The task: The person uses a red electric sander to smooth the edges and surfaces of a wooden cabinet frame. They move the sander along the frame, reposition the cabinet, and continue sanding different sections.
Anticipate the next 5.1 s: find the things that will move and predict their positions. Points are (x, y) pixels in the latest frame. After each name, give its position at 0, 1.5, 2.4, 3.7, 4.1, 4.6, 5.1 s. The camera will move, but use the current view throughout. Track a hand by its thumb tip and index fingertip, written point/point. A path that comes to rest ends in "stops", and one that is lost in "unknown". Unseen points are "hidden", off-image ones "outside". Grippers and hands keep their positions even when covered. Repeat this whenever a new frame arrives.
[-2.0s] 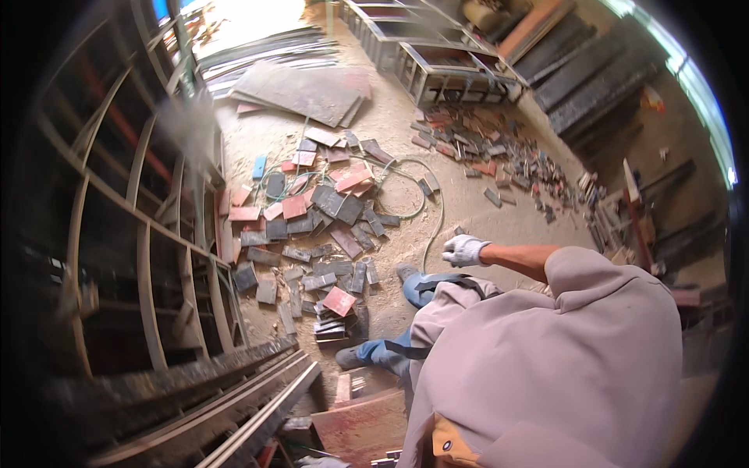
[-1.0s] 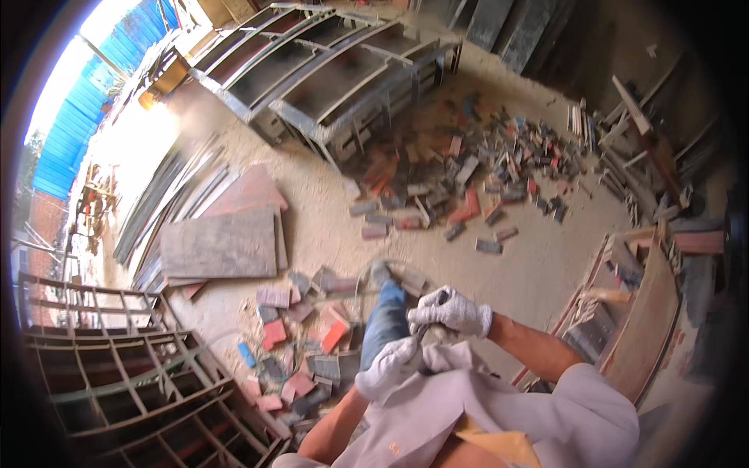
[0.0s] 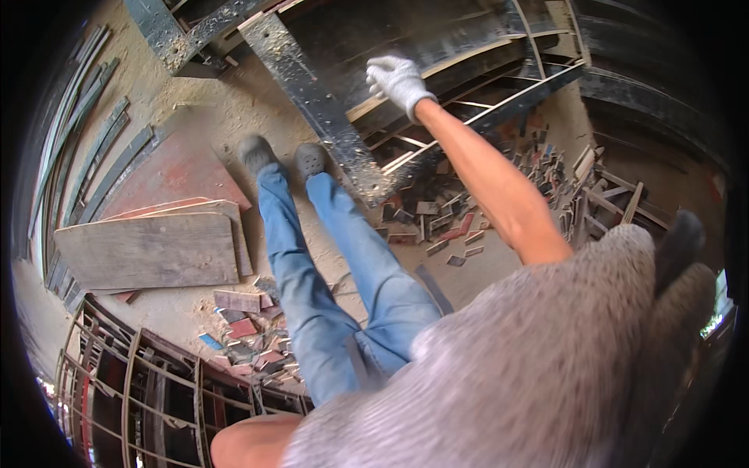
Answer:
black tubular pen cap: (679, 243) (98, 53) (110, 35) hidden hidden hidden hidden
left hand: (635, 332)/(600, 295) (106, 38)/(113, 50) (113, 25)/(120, 37) unknown
right hand: (364, 69)/(363, 64) outside outside unknown

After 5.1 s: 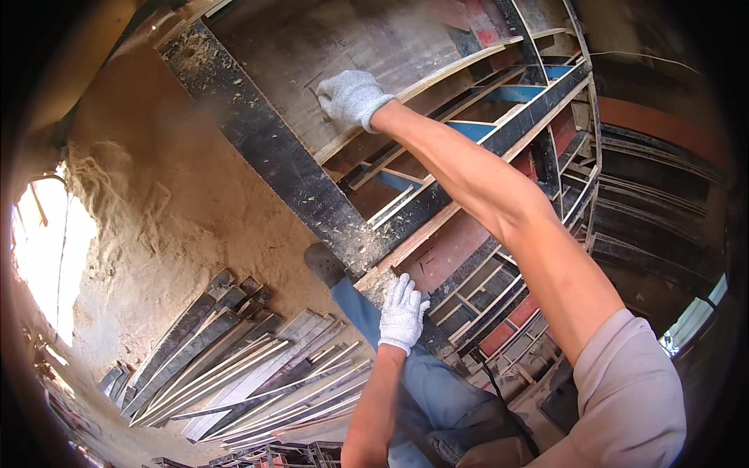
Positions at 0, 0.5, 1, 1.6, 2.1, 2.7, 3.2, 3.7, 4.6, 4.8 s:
black tubular pen cap: (425, 298) (426, 360) hidden hidden hidden hidden hidden hidden hidden hidden
left hand: (426, 302)/(417, 292) (378, 325)/(362, 303) unknown
right hand: (322, 100)/(325, 98) (389, 128)/(379, 128) unknown

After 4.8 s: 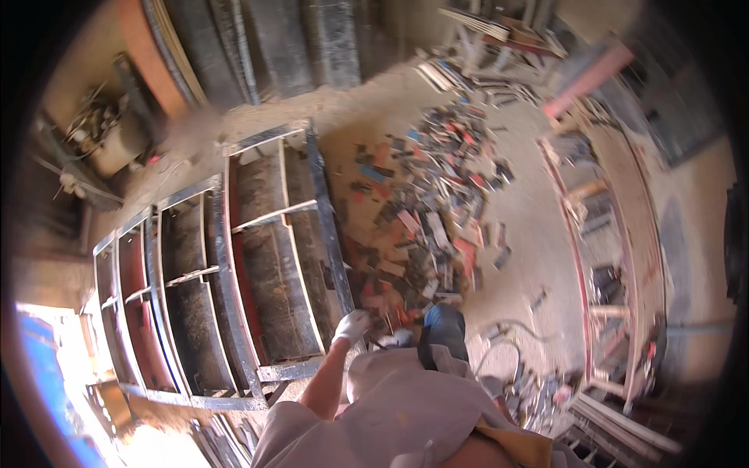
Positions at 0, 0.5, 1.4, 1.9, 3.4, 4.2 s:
dark wooden cabinet frame: (281, 248) (281, 248) (276, 232) (285, 231) (231, 350) (218, 400)
left hand: (369, 316)/(366, 317) (347, 236)/(345, 241) (381, 109)/(386, 109) (356, 57)/(360, 59) (271, 249)/(297, 260) outside
right hand: (482, 371)/(478, 376) (475, 160)/(478, 164) (254, 142)/(262, 138) (249, 149)/(253, 138) (136, 133)/(124, 155) (326, 352)/(279, 352)

